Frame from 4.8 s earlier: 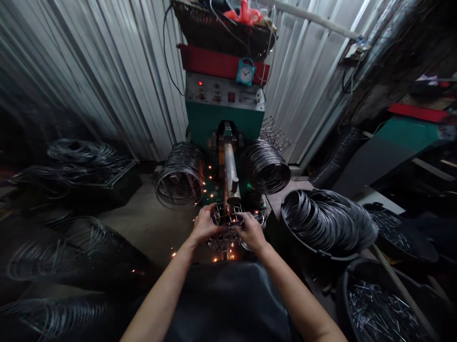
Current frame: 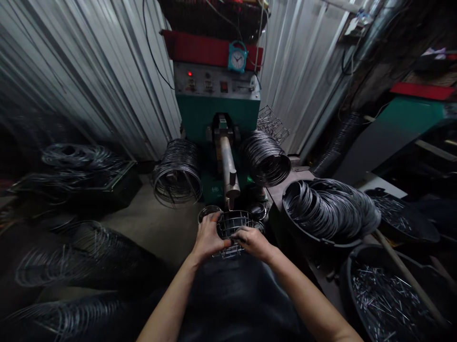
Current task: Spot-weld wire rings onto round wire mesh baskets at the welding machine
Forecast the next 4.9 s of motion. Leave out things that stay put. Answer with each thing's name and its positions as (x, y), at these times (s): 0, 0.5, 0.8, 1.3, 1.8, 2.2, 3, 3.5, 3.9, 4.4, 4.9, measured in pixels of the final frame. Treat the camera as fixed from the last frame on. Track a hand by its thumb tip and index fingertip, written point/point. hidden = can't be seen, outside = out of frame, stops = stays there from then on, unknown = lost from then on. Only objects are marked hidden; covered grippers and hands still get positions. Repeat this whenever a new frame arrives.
welded wire mesh basket: (232, 231) (229, 227) (229, 223) (230, 220) (228, 217) (227, 217) (227, 218) (225, 217) (223, 215) (226, 213) (227, 237)
left hand: (225, 240)/(222, 213) (228, 229)/(222, 206) (227, 222)/(219, 201) (228, 220)/(220, 198) (227, 214)/(215, 196) (225, 217)/(210, 196) (207, 207)/(200, 202) (219, 194)/(217, 199) (219, 193)/(216, 198) (205, 208)/(208, 204) (195, 258)/(197, 260)
right hand: (235, 241)/(230, 237) (235, 228)/(229, 228) (235, 222)/(229, 219) (256, 246)/(255, 243) (261, 250)/(260, 250) (264, 272)/(262, 271) (275, 274)/(269, 263) (252, 201)/(251, 204) unknown

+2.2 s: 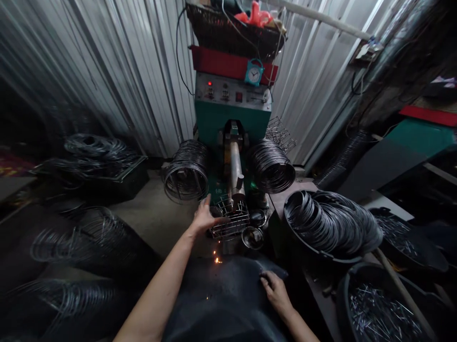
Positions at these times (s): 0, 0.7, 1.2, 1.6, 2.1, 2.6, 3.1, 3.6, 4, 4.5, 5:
welded wire mesh basket: (229, 219) (229, 220) (227, 219) (225, 217) (228, 215) (228, 238) (223, 252) (221, 257) (217, 266) (215, 271) (213, 280)
left hand: (228, 218)/(215, 197) (211, 207)/(205, 201) (224, 196)/(221, 200) (224, 195)/(220, 200) (210, 208)/(212, 204) (196, 254)/(197, 256) outside outside/(44, 332) (60, 306)/(59, 307) (46, 320)/(51, 316) (62, 308)/(56, 312)
right hand: (261, 278)/(259, 277) (271, 282)/(266, 271) (255, 206)/(254, 209) unknown

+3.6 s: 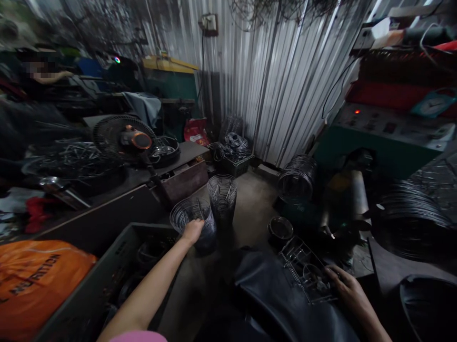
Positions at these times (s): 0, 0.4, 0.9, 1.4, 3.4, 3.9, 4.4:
welded wire mesh basket: (308, 270) (303, 274) (302, 276) (304, 281) hidden hidden hidden
round wire grid basket: hidden (196, 212) (192, 212) (194, 214) hidden hidden (317, 312)
large wire ring: hidden hidden hidden hidden outside (434, 286) (410, 254)
left hand: (200, 226)/(203, 227) (211, 220)/(209, 220) (206, 222)/(206, 222) (212, 221)/(209, 221) unknown
right hand: (325, 271)/(320, 270) (320, 273)/(316, 274) (314, 275)/(312, 275) (328, 286)/(324, 285) outside unknown

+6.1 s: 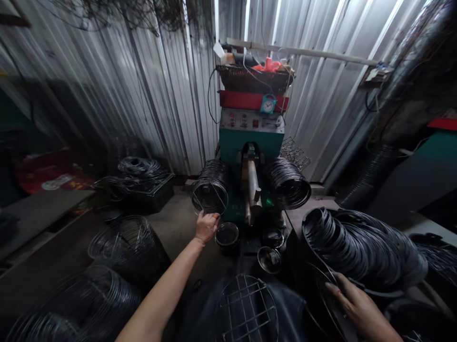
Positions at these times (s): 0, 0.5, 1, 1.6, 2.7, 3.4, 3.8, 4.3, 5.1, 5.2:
round wire grid basket: (247, 310) (247, 310) (244, 326) (244, 319) (242, 314) stops
large wire ring: (323, 299) (327, 308) (251, 333) (244, 319) stops
thin wire ring: (210, 199) (222, 243) (242, 313) (242, 316) (240, 316) (192, 335) (196, 328) (207, 317) (202, 330) (201, 332)
left hand: (218, 218)/(220, 216) (195, 244)/(198, 233) outside/(221, 298) (213, 322)/(219, 290) outside/(218, 297) outside/(217, 296) (214, 315)/(212, 291) (223, 304)/(220, 289) unknown
right hand: (329, 284)/(325, 277) (341, 281)/(334, 272) (277, 278)/(271, 275) (272, 295)/(267, 291) (269, 310)/(265, 291) (270, 312)/(267, 292) (272, 300)/(270, 288) (270, 300)/(265, 286) (268, 307)/(266, 291) (268, 308)/(266, 291)

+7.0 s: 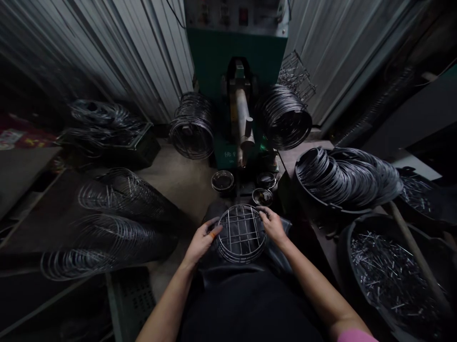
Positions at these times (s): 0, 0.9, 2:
round wire grid basket: (241, 233) (241, 233) (223, 219)
large wire ring: (241, 235) (241, 235) (223, 222)
thin wire ring: (239, 233) (241, 234) (221, 220)
left hand: (223, 224)/(221, 217) (220, 215)/(214, 205) (216, 205)/(225, 185)
right hand: (259, 211)/(254, 208) (275, 210)/(276, 208) (280, 219)/(280, 216)

